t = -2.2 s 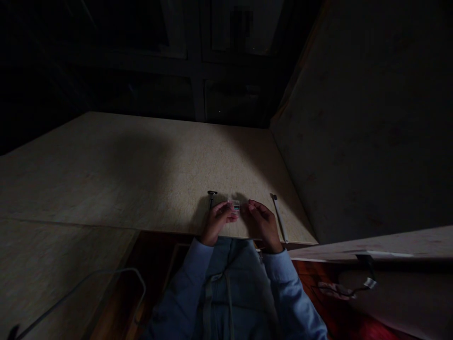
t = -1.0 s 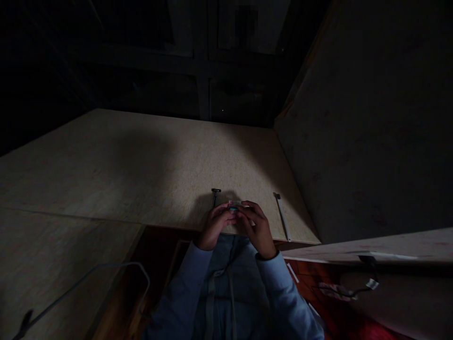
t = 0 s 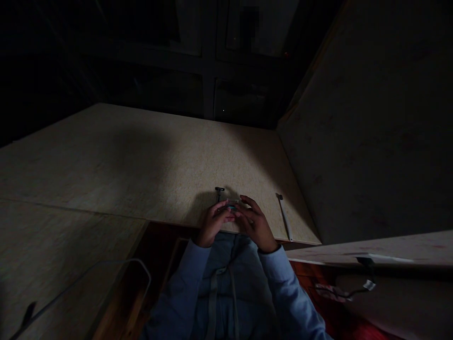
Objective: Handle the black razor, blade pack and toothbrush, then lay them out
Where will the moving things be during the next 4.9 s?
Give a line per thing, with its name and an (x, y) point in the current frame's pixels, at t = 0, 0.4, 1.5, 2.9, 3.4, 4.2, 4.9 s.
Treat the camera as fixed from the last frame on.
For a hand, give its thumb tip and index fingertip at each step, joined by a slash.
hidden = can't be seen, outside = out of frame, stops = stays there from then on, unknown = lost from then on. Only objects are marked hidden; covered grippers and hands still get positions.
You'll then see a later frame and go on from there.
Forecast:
clear plastic blade pack: (231, 207) (221, 200) (207, 196) stops
white toothbrush with dark bristles: (285, 217) (285, 217) (261, 202) (229, 205) (232, 200) (231, 206) (231, 206)
left hand: (234, 207)/(231, 202) (229, 208)/(223, 198) (212, 204)/(209, 193) (210, 202)/(204, 194) (210, 201)/(203, 194) (202, 200)/(199, 205) (206, 206)/(204, 211)
right hand: (238, 215)/(232, 206) (247, 209)/(246, 199) (259, 205)/(257, 209) (231, 203)/(231, 204) (231, 203)/(231, 207) (263, 206)/(261, 206) (263, 206)/(260, 206)

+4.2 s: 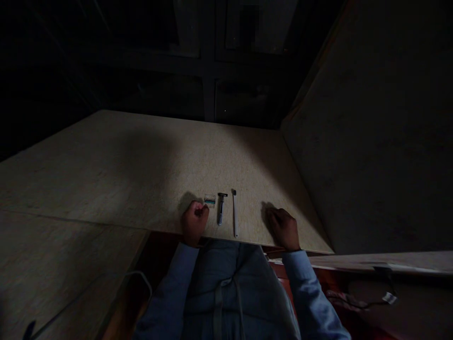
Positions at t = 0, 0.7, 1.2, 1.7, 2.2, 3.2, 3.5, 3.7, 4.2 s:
right hand: (269, 213)/(266, 211) (269, 213)/(265, 212) (269, 214)/(266, 212) (269, 214)/(266, 213) (269, 214)/(266, 212) (264, 216)/(261, 217) (264, 213)/(265, 217) (261, 217)/(264, 220) (262, 217)/(262, 220)

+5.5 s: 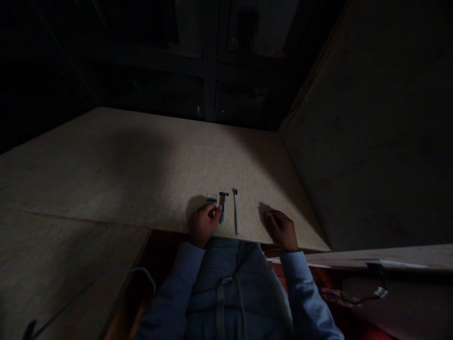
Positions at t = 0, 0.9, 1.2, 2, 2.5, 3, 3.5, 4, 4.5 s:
black and grey razor handle: (223, 207) (238, 222) (240, 226) (243, 217) (242, 222) (246, 216) (246, 217) (248, 219) (248, 215)
black razor cartridge head: (224, 194) (241, 199) (240, 203) (250, 205) (255, 207) (256, 210) (256, 211) (260, 212) (269, 212)
left hand: (220, 208)/(216, 213) (240, 225)/(239, 214) (245, 230)/(244, 219) (246, 221)/(245, 217) (247, 207)/(248, 217) (249, 210)/(247, 220) (247, 212)/(246, 222) (248, 213)/(246, 225) (249, 211)/(250, 219)
right hand: (267, 215)/(265, 216) (269, 214)/(266, 215) (272, 213)/(267, 214) (253, 211)/(247, 200) (257, 214)/(250, 199) (258, 219)/(250, 201) (257, 221)/(250, 203) (261, 220)/(254, 202) (271, 220)/(266, 202)

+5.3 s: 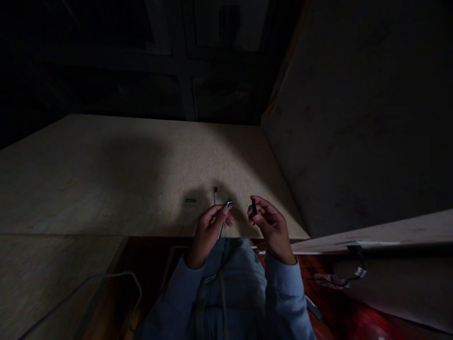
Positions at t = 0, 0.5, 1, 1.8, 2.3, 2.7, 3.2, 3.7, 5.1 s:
white toothbrush with dark bristles: (215, 197) (215, 197) (215, 197) (215, 197) (215, 197) (215, 197) (215, 197) (215, 197) (227, 205)
black razor cartridge head: (253, 207) (257, 206) (258, 206) (258, 206) (264, 205) (266, 206) (275, 209) (270, 208) (234, 200)
left hand: (229, 208)/(231, 209) (235, 209)/(235, 211) (234, 210)/(232, 212) (233, 205)/(233, 207) (235, 204)/(234, 206) (237, 203)/(235, 206) (206, 203)/(206, 205) (211, 206)/(208, 204) (226, 218)/(230, 203)
right hand: (253, 213)/(252, 198) (257, 212)/(256, 198) (258, 213)/(254, 199) (258, 213)/(255, 198) (265, 213)/(261, 198) (268, 214)/(264, 200) (274, 219)/(273, 206) (266, 217)/(268, 205) (233, 205)/(238, 187)

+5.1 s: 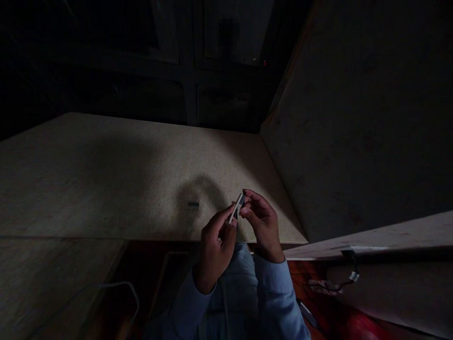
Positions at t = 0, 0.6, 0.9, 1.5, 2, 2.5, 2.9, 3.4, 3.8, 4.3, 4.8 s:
white toothbrush with dark bristles: (235, 209) (230, 208) (228, 208) (234, 214) (214, 208) (211, 212) (211, 212) (204, 211) (213, 211) (217, 208) (233, 215)
black razor cartridge head: (241, 204) (237, 203) (237, 203) (243, 201) (236, 204) (229, 211) (228, 214) (222, 218) (223, 225) (233, 214) (241, 207)
left hand: (234, 221)/(237, 207) (231, 222)/(232, 208) (230, 222)/(232, 209) (232, 227)/(237, 214) (221, 213)/(220, 205) (226, 215)/(222, 224) (225, 214)/(222, 226) (214, 209)/(218, 219) (223, 213)/(226, 223) (215, 211)/(225, 221) (226, 220)/(232, 236)
right hand: (240, 209)/(244, 192) (235, 212)/(235, 195) (235, 214)/(235, 196) (241, 208)/(243, 193) (231, 213)/(235, 199) (225, 219)/(228, 207) (226, 221)/(230, 209) (228, 226)/(226, 224) (222, 237)/(221, 215) (231, 224)/(232, 207) (238, 216)/(241, 198)

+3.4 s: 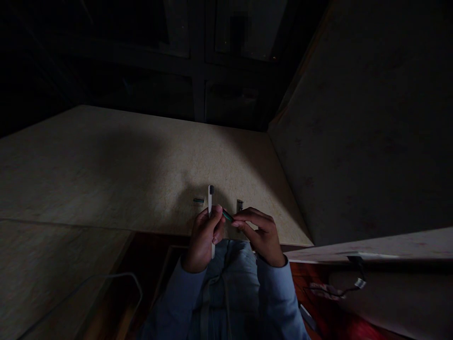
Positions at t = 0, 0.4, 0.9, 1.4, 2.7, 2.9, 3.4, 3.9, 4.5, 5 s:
white toothbrush with dark bristles: (210, 208) (219, 208) (223, 205) (238, 213) (240, 213) (233, 210) (240, 218) (238, 213) (240, 215) (225, 206)
black razor cartridge head: (228, 215) (229, 222) (240, 212) (248, 205) (248, 206) (241, 210) (249, 206) (247, 209) (249, 205) (244, 209)
left hand: (221, 206)/(223, 216) (230, 210)/(232, 220) (222, 208)/(230, 219) (232, 217)/(237, 234) (233, 218)/(230, 241) (229, 214)/(229, 236) (234, 221)/(228, 245) (231, 218)/(228, 241) (233, 219)/(231, 242) (225, 211)/(226, 233)
right hand: (233, 224)/(232, 222) (228, 235)/(228, 213) (236, 222)/(238, 205) (244, 215)/(248, 196) (245, 215)/(247, 198) (239, 219)/(241, 202) (245, 215)/(248, 199) (244, 218)/(246, 201) (249, 213)/(247, 197) (244, 220)/(240, 201)

